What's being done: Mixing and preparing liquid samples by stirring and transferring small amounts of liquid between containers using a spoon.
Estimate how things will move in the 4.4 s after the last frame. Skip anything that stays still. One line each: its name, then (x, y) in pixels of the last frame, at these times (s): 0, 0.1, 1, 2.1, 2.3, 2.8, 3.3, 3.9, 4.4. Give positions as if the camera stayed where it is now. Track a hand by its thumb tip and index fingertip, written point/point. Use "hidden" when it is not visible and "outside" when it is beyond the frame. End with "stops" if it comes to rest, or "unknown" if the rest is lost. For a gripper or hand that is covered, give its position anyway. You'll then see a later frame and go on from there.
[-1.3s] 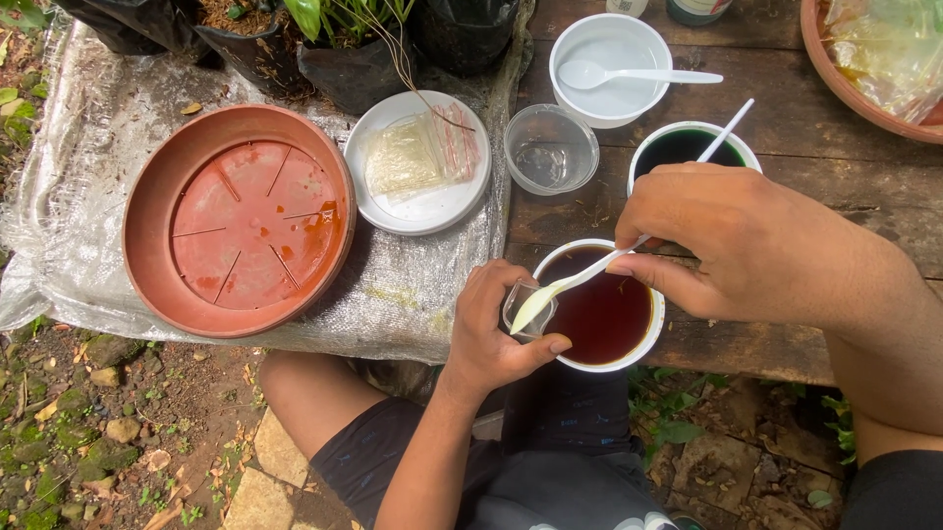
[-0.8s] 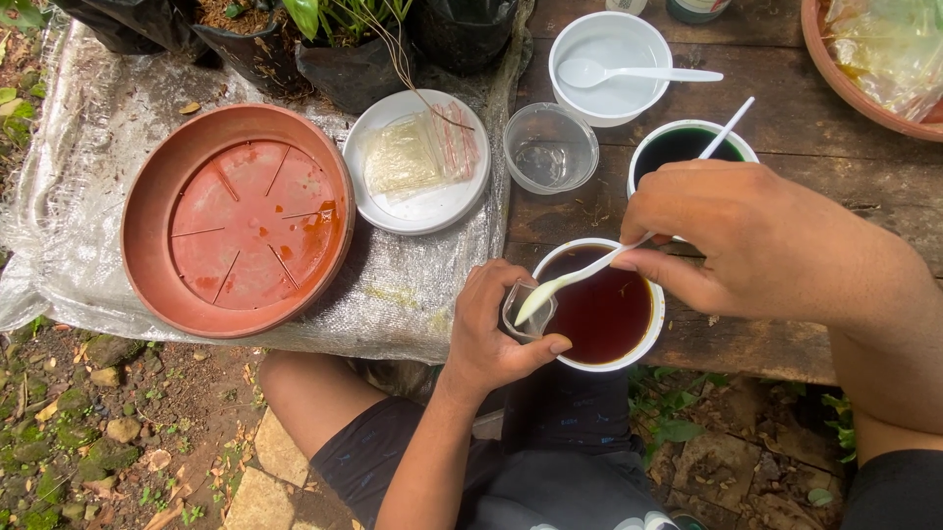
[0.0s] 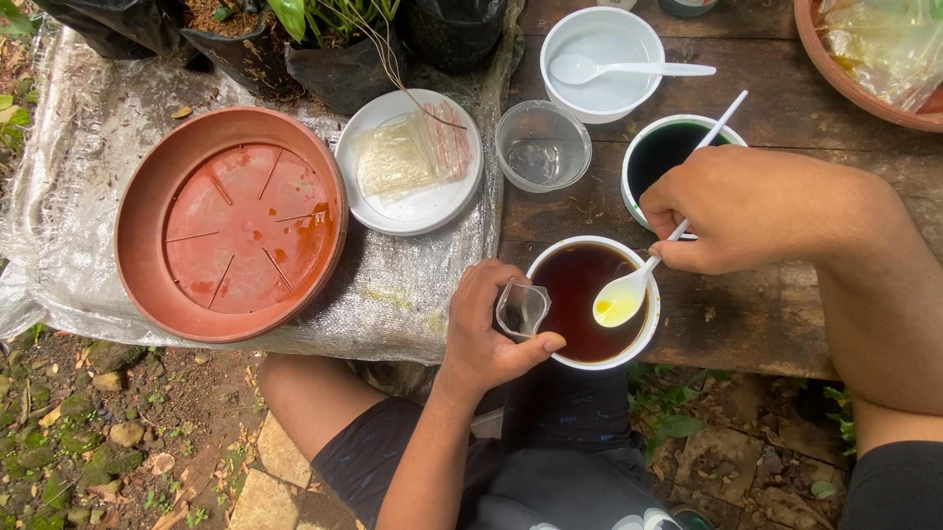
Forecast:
white plastic spoon: (645, 271) (642, 269) (634, 268) (586, 252) (578, 260) (571, 278) (577, 262) (638, 269) (629, 269)
right hand: (660, 251)/(693, 252) (653, 255)/(687, 251) (649, 255)/(682, 253) (623, 241)/(643, 232) (612, 254)/(631, 242) (615, 270)/(630, 253) (617, 255)/(632, 242) (655, 250)/(693, 253) (637, 260)/(675, 257)

